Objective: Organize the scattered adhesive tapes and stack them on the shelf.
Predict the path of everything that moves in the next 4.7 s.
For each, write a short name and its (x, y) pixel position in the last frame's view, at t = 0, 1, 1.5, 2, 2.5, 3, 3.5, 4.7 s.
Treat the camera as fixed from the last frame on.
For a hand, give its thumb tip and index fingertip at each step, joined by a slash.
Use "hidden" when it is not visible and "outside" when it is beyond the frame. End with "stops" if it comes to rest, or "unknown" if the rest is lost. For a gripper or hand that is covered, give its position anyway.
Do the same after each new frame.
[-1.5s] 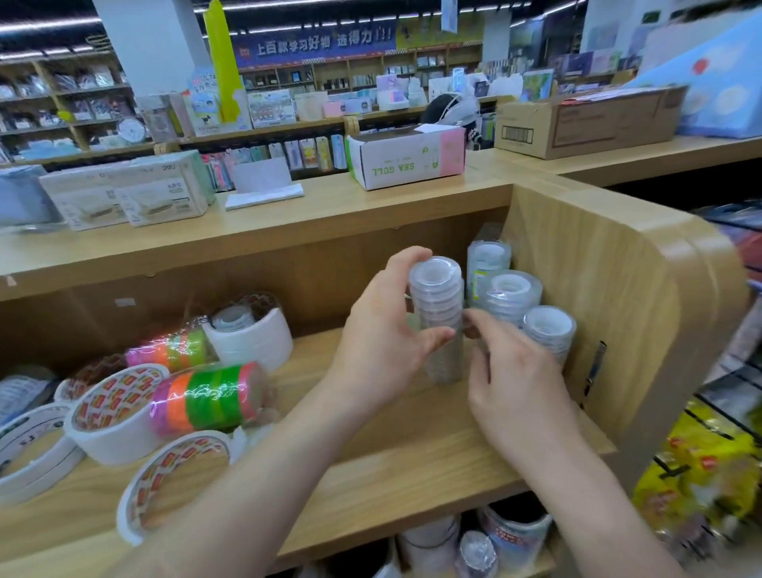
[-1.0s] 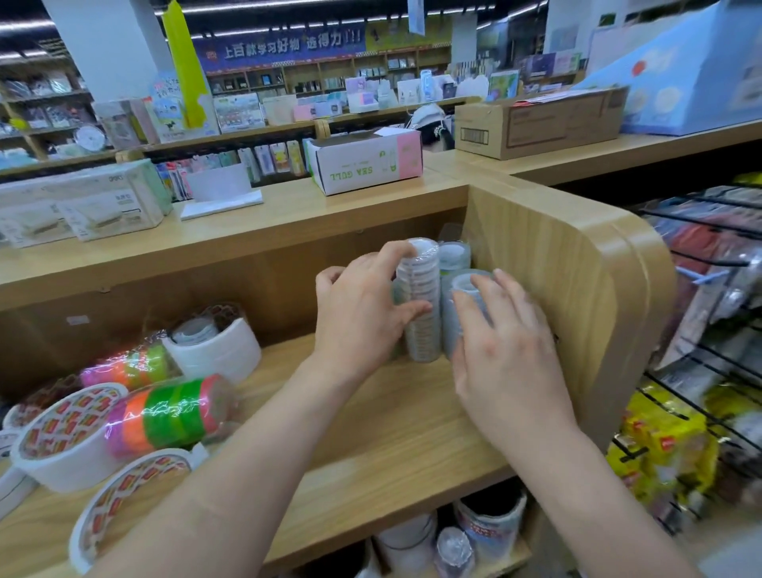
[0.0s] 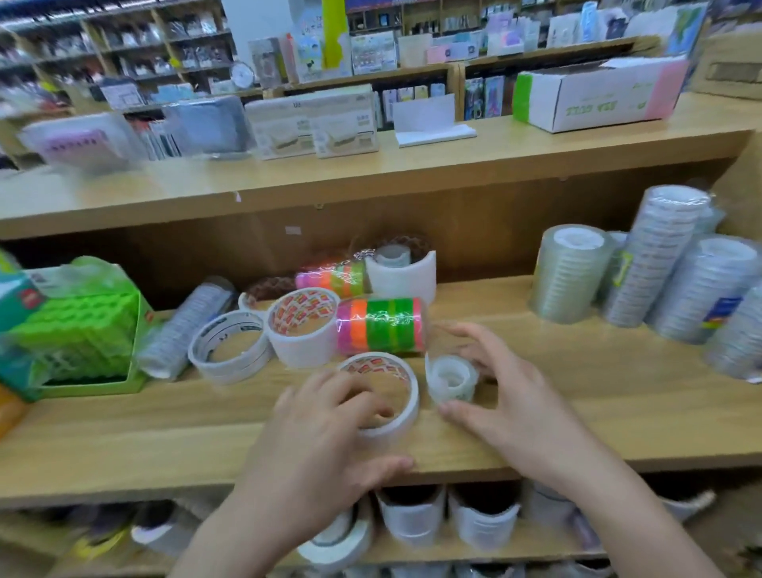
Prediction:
small clear tape roll: (452, 380) (650, 329) (658, 331) stops
pink-topped neon tape pack: (381, 325) (381, 325) (391, 314) (368, 251) (504, 275) (433, 287) (463, 293) (536, 317)
lime-topped neon tape pack: (333, 280) (333, 280) (333, 280) (333, 280) (333, 280) (359, 277) (342, 264) (474, 280)
white tape roll, red-printed core: (376, 396) (428, 393) (418, 382) stops
left hand: (412, 458)/(388, 420) (454, 333)/(479, 308) (381, 330)/(407, 277) (402, 319)/(391, 228) (411, 274)/(431, 235) (349, 290)/(342, 275) (340, 293)/(326, 230) (481, 277)/(471, 228)
right hand: (432, 407)/(439, 330) (653, 363)/(662, 329) (419, 393)/(448, 317) (385, 372)/(460, 259) (479, 301)/(539, 238) (427, 311)/(471, 239) (456, 313)/(498, 248) (519, 336)/(527, 265)

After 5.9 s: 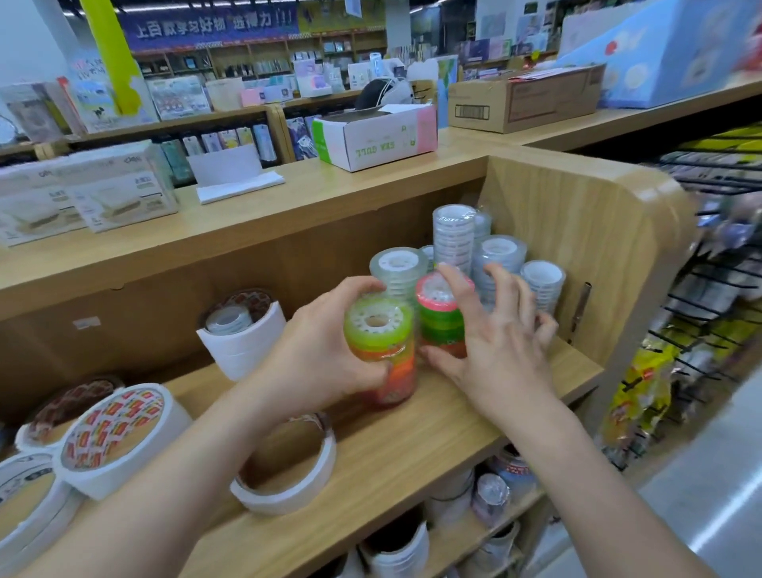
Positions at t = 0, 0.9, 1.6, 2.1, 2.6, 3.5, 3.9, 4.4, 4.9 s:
lime-topped neon tape pack: (382, 347) (566, 330) (559, 340) (545, 345) (537, 346) (530, 347) (531, 350) (543, 341) (551, 331)
left hand: (395, 372)/(391, 288) (576, 340)/(555, 289) (565, 296)/(546, 287) (552, 303)/(545, 280) (556, 339)/(552, 314) (547, 311)/(547, 286) (582, 346)/(571, 324) (572, 330)/(560, 315) (592, 328)/(598, 254)
right hand: (424, 349)/(444, 269) (547, 364)/(615, 295) (577, 319)/(582, 288) (564, 309)/(557, 291) (582, 344)/(560, 301) (575, 316)/(570, 303) (570, 316)/(559, 318) (598, 316)/(593, 308) (620, 308)/(617, 270)

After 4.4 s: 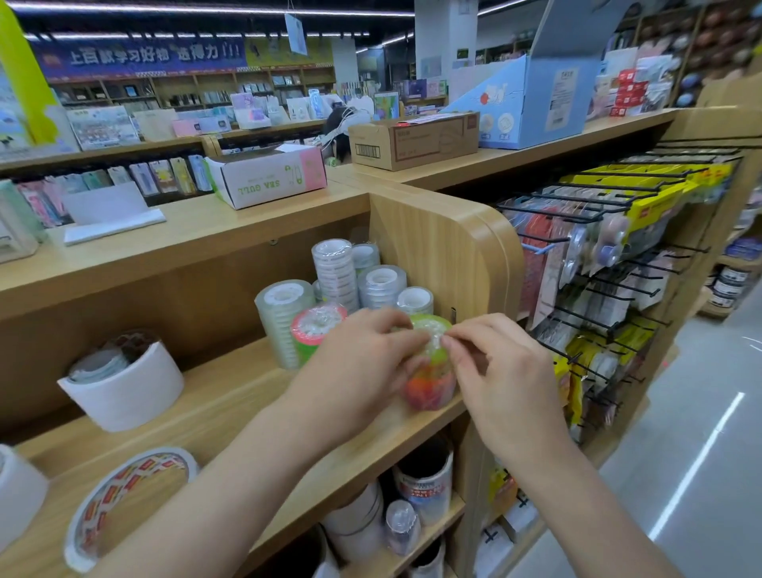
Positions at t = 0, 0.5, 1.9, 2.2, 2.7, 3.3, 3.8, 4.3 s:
lime-topped neon tape pack: (430, 364) (436, 353) (445, 356) stops
short stack of white tape rolls: (123, 383) (123, 383) (129, 410) (141, 377) (188, 337) (163, 388) (154, 393) (154, 393)
short stack of clear tape: (99, 366) (99, 366) (99, 366) (99, 366) (142, 412) (3, 407) (281, 395) (349, 388)
left hand: (424, 354)/(423, 340) (440, 352)/(440, 283) (89, 439)/(97, 378) (43, 420)/(22, 347) (157, 412)/(149, 360) (13, 393)/(13, 335) (301, 401)/(289, 343) (321, 392)/(333, 347)
right hand: (448, 340)/(445, 332) (460, 332)/(459, 297) (111, 457)/(133, 367) (110, 422)/(156, 326) (171, 341)/(189, 323) (134, 422)/(154, 348) (340, 388)/(327, 349) (336, 407)/(340, 348)

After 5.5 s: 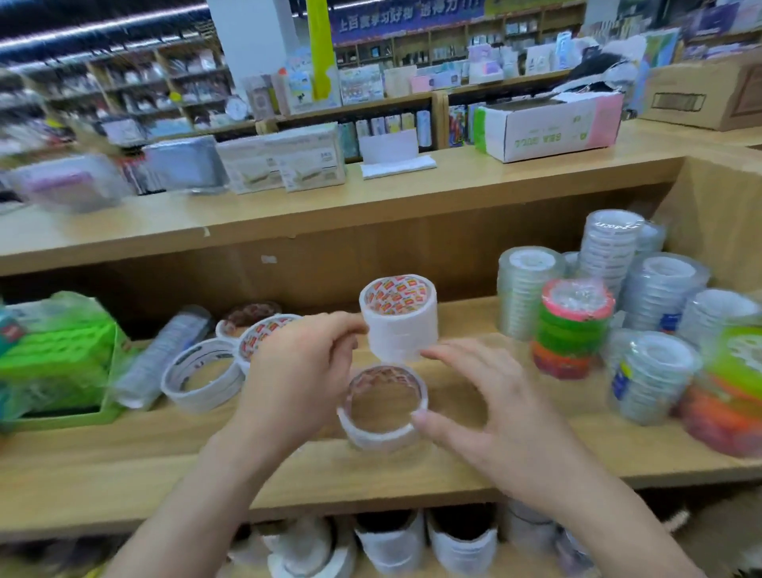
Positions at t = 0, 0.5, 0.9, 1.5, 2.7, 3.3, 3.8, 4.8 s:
white tape roll, red-printed core: (383, 406) (323, 411) (275, 427) (275, 427) (275, 427) (296, 447) (287, 268) (326, 291)
short stack of white tape rolls: (400, 317) (400, 317) (398, 317) (348, 363) (336, 365) (318, 367) (318, 367) (335, 377)
wide white tape roll: (264, 340) (287, 354) (289, 358) (322, 295) (322, 311) (301, 316) (301, 316) (319, 335)
left hand: (350, 337)/(366, 330) (291, 381)/(293, 360) (305, 394)/(294, 308) (348, 344)/(320, 245) (340, 366)/(302, 261) (243, 399)/(251, 367) (282, 372)/(278, 301) (288, 310)/(288, 273)
right hand: (414, 415)/(417, 347) (315, 464)/(319, 369) (369, 326)/(440, 253) (339, 371)/(373, 286) (318, 364)/(361, 267) (279, 502)/(324, 391) (262, 305)/(326, 240) (304, 338)/(365, 260)

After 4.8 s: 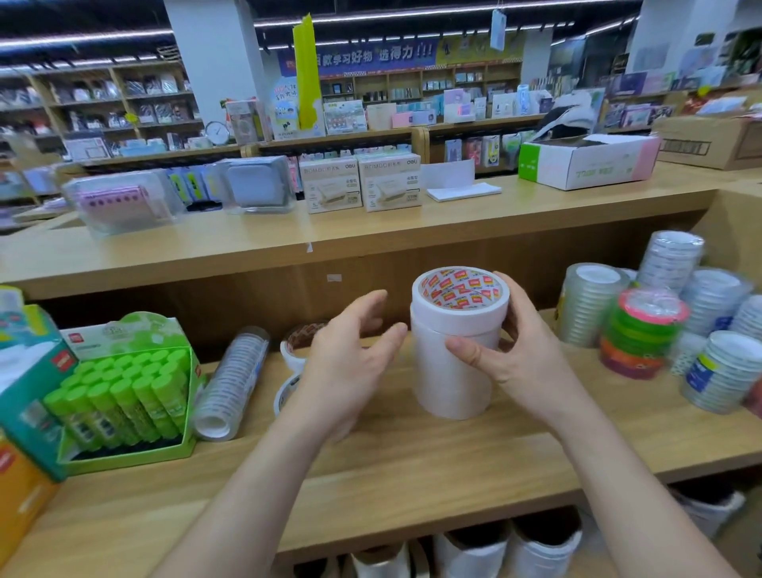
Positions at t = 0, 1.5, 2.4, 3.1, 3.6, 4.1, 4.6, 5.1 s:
white tape roll, red-printed core: (460, 301) (455, 312) (449, 318) stops
white tape roll, red-printed core: (304, 344) (459, 282) (449, 282) stops
white tape roll, green-printed core: (289, 396) (289, 396) (289, 396) (318, 420) (356, 407) (342, 405) (339, 401) (372, 399)
clear tape tube with yellow label: (231, 384) (231, 384) (231, 384) (231, 384) (240, 349) (273, 380) (222, 422) (447, 390)
left hand: (401, 323)/(388, 289) (464, 323)/(444, 266) (458, 335)/(435, 271) (334, 450)/(325, 424) (262, 389)/(265, 343) (271, 421)/(264, 344) (219, 437)/(182, 361) (396, 423)/(363, 344)
right hand: (444, 347)/(474, 273) (474, 316)/(484, 264) (462, 329)/(469, 272) (405, 403)/(405, 384) (366, 446)/(365, 443) (342, 433)/(335, 393) (245, 488)/(258, 397) (450, 371)/(486, 293)

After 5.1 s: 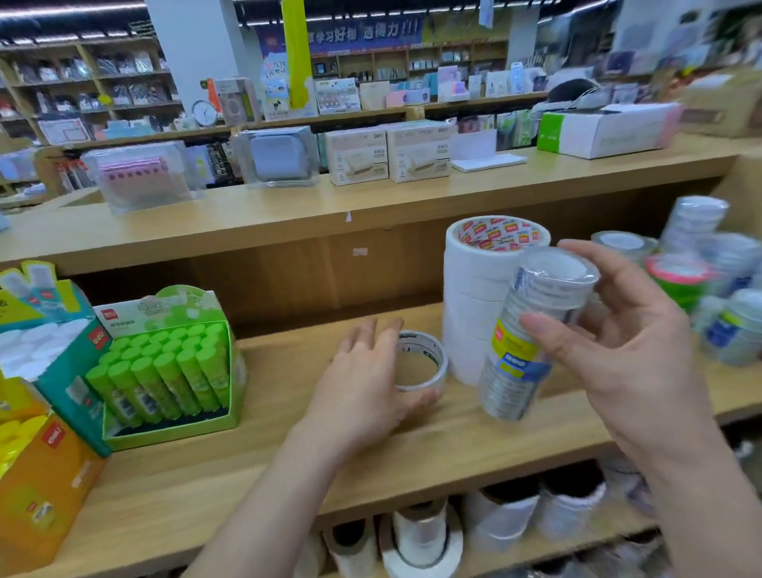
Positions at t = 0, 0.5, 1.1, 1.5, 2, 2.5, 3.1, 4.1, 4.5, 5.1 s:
white tape roll, green-printed core: (413, 365) (435, 352) (410, 361) (394, 367) stops
clear tape tube with yellow label: (532, 335) (556, 344) (561, 336) (588, 329) (702, 295) (584, 257) (596, 258) stops
left hand: (440, 386)/(399, 313) (470, 356)/(443, 295) (480, 333)/(452, 312) (615, 381)/(580, 314) (725, 320)/(680, 278) (596, 271)/(561, 235) outside outside outside outside
right hand: (534, 318)/(555, 246) (533, 345)/(546, 300) (542, 344)/(529, 294) (562, 377)/(573, 311) outside (741, 307)/(726, 266) outside outside outside outside

